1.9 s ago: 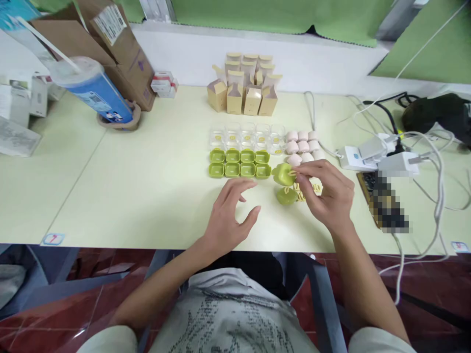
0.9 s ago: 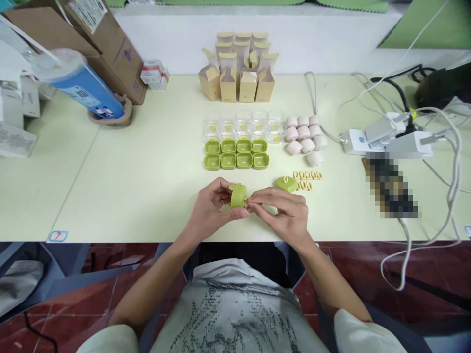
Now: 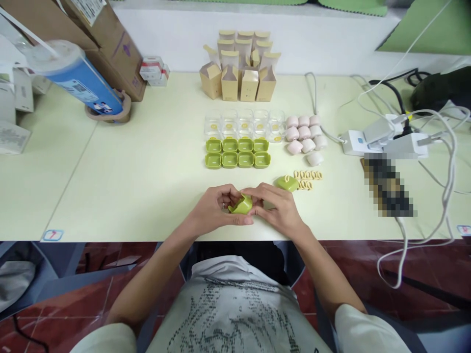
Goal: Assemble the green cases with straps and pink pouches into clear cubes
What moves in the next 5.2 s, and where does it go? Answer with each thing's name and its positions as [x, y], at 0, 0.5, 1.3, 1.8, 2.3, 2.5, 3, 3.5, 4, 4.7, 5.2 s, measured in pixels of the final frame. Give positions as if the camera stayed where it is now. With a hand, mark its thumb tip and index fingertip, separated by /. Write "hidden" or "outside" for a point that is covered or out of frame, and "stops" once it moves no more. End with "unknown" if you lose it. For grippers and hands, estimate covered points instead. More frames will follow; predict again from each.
green case: [241, 205] [242, 210] [237, 196] [237, 195] [235, 188] stops
green case: [287, 183] [287, 183] [287, 183] [287, 183] [287, 183] [287, 183] [287, 183] [254, 193] [247, 195] [251, 201] [252, 200]
yellow strap: [287, 179] [287, 179] [287, 179] [287, 179] [287, 179] [287, 179] [287, 179] [263, 189] [257, 195] [261, 203] hidden
left hand: [255, 226]/[237, 207] [257, 221]/[241, 212] [247, 204]/[241, 191] [237, 204]/[231, 195] [234, 195]/[231, 190] [234, 195]/[232, 191] [238, 197]/[238, 182] [250, 200]/[252, 196] [252, 207]/[251, 190] [256, 217]/[248, 196] [255, 217]/[244, 192]
right hand: [243, 209]/[238, 193] [245, 214]/[237, 206] [251, 190]/[240, 192] [309, 182]/[317, 173] [319, 187]/[321, 188] [315, 186]/[319, 188] [287, 187]/[296, 168] [250, 206]/[259, 184] [256, 198]/[257, 195] [255, 207]/[262, 203] [251, 213]/[262, 206]

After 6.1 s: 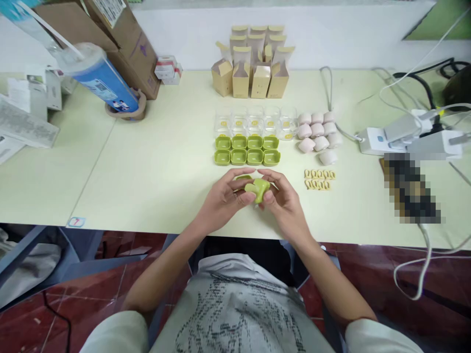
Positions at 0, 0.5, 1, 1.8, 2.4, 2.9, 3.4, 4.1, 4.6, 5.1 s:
green case: [243, 179] [243, 179] [243, 179] [243, 179] [256, 196] [253, 202] [292, 158] [287, 158] stops
green case: [258, 189] [214, 157] [215, 189] [227, 187] [235, 186] [246, 183] [289, 141] stops
yellow strap: hidden [221, 209] [353, 180] [333, 185] stops
left hand: [258, 196]/[255, 173] [224, 172]/[214, 144] [217, 195]/[225, 174] [230, 193]/[235, 177] [236, 195]/[240, 177] [237, 192]/[247, 174] [214, 168]/[212, 152] [223, 176]/[215, 147] [210, 159]/[202, 142] [194, 159]/[191, 145]
right hand: [261, 189]/[255, 172] [229, 218]/[218, 216] [358, 188]/[345, 186] [345, 187]/[339, 184] [263, 205]/[256, 207] [254, 193]/[247, 195] [299, 148]/[290, 151] [286, 151]/[280, 150] [300, 128]/[291, 124] [288, 121]/[276, 97]

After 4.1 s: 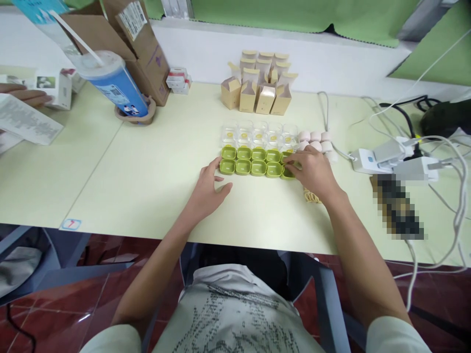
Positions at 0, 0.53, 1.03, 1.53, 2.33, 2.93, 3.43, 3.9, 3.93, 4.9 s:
left hand: [228, 185]/[223, 156] [218, 168]/[211, 151] [202, 167]/[200, 153] [203, 164]/[204, 151] [206, 146]/[208, 143] stops
right hand: [289, 164]/[283, 163] [303, 145]/[295, 141] [291, 137]/[281, 115] [310, 120]/[297, 107] [342, 99]/[331, 91] unknown

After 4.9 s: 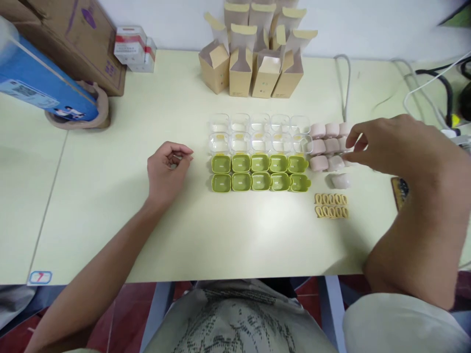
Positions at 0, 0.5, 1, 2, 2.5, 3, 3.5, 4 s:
left hand: [188, 158]/[190, 154] [188, 158]/[189, 154] [188, 158]/[189, 154] [189, 157]/[188, 152] [192, 156]/[188, 153] [189, 158]/[189, 153] [189, 157]/[191, 153] [184, 140]/[188, 134]
right hand: [346, 153]/[348, 150] [349, 164]/[340, 159] [344, 163]/[340, 158] [354, 157]/[355, 136] [369, 126]/[363, 119] [342, 127]/[343, 125] [345, 120]/[353, 131] [407, 127]/[385, 143]

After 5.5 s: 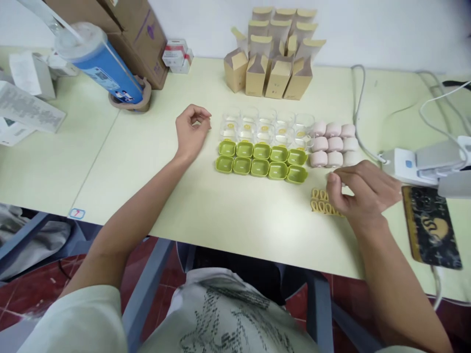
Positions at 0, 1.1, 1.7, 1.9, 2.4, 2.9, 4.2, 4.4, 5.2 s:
green case: [224, 165] [224, 165] [224, 166] [224, 166] [237, 157] [262, 171] [270, 172] [271, 173] [276, 178]
yellow strap: [314, 206] [314, 206] [314, 206] [312, 204] [305, 205] [292, 158] [265, 175] [267, 174] [267, 178]
left hand: [212, 118]/[207, 119] [209, 118]/[202, 122] [224, 177]/[221, 167] [224, 175]/[220, 169] [239, 169]/[241, 169] [263, 184]/[259, 164] [264, 184]/[266, 165] [262, 182]/[268, 171] [263, 181]/[273, 172]
right hand: [329, 174]/[330, 187] [323, 293]/[317, 282] [320, 212]/[317, 208] [314, 206]/[314, 207] [312, 210]/[304, 206] [296, 165]/[289, 165] [264, 182]/[272, 158] [264, 183]/[270, 162] [274, 177]/[276, 164]

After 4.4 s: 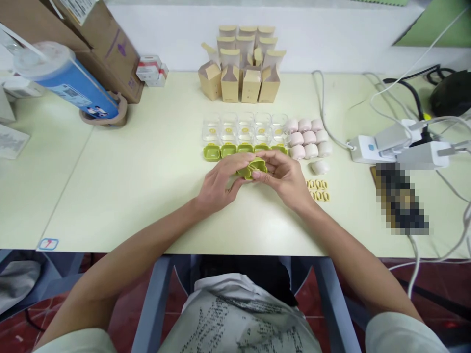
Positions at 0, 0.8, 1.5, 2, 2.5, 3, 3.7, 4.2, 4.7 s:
green case: [255, 168] [262, 171] [269, 177] [265, 175] [272, 155] [266, 158] [200, 157] [206, 154] [209, 152]
green case: [211, 152] [211, 152] [211, 152] [211, 152] [210, 155] [206, 180] stops
yellow strap: [252, 170] [252, 173] [253, 177] [249, 176] hidden hidden hidden [206, 149] [212, 146]
left hand: [248, 178]/[251, 165] [249, 176]/[257, 167] [247, 175]/[250, 176] [236, 174]/[240, 174] [209, 164]/[207, 164] [225, 180]/[227, 160] [210, 164]/[200, 150] [213, 161]/[201, 144] [218, 158]/[203, 144]
right hand: [249, 178]/[253, 158] [258, 170]/[259, 160] [258, 186]/[257, 167] [257, 180]/[254, 161] [267, 165]/[272, 140] [256, 170]/[268, 140] [255, 176]/[247, 172] [253, 182]/[242, 182] [253, 182]/[242, 183]

